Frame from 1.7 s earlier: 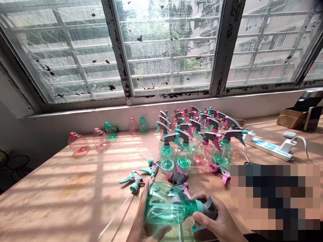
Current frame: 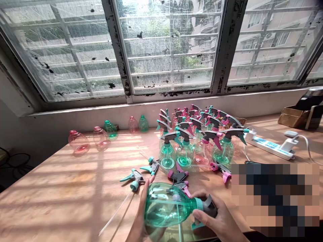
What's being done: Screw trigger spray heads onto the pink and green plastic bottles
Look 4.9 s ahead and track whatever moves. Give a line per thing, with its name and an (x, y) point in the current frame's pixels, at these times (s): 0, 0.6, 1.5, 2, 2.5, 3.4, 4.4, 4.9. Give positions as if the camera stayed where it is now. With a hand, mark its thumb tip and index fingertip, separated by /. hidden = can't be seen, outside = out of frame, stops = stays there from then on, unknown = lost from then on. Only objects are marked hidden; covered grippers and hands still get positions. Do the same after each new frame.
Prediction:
left hand: (166, 220)/(147, 180) (165, 225)/(149, 179) (164, 224)/(149, 181) (164, 225)/(149, 181) (163, 224)/(148, 182) (162, 227)/(147, 181) (160, 215)/(150, 181) (162, 217)/(148, 180)

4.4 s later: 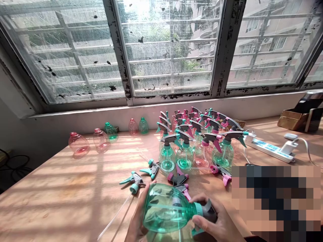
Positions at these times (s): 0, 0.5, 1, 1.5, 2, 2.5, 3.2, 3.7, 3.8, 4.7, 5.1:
left hand: (160, 219)/(149, 184) (162, 221)/(148, 183) (163, 230)/(148, 185) (162, 232)/(149, 185) (163, 227)/(148, 182) (160, 239)/(148, 184) (160, 220)/(148, 183) (163, 226)/(149, 184) (163, 223)/(148, 183) (164, 233)/(148, 184) (163, 233)/(149, 185)

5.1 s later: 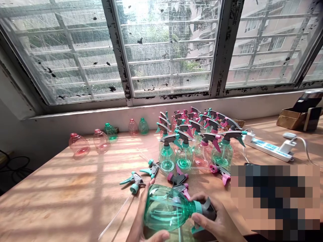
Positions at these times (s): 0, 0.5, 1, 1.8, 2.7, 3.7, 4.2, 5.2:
left hand: (163, 232)/(149, 185) (162, 228)/(146, 183) (162, 239)/(146, 183) (165, 220)/(150, 182) (162, 228)/(149, 185) (164, 232)/(150, 184) (162, 229)/(149, 183) (164, 226)/(149, 184)

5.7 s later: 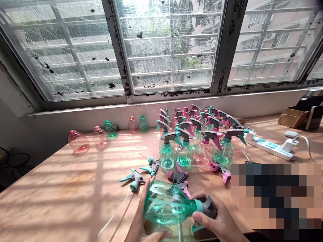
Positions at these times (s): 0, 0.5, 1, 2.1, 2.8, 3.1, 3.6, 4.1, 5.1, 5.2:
left hand: (165, 224)/(149, 182) (164, 221)/(150, 182) (165, 221)/(150, 181) (166, 228)/(149, 181) (164, 233)/(147, 181) (163, 218)/(151, 181) (167, 232)/(149, 181) (164, 230)/(148, 181) (164, 219)/(149, 182) (164, 226)/(148, 182)

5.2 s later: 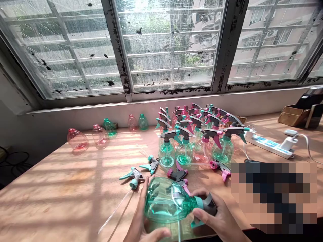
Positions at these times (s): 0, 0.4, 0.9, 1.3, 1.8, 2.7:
left hand: (163, 224)/(148, 181) (166, 224)/(150, 181) (164, 222)/(149, 181) (165, 217)/(149, 180) (163, 215)/(150, 179) (163, 220)/(151, 181)
right hand: (192, 210)/(191, 201) (194, 205)/(192, 197) (195, 205)/(193, 197) (195, 202)/(194, 195) (193, 208)/(192, 199) (192, 210)/(192, 201)

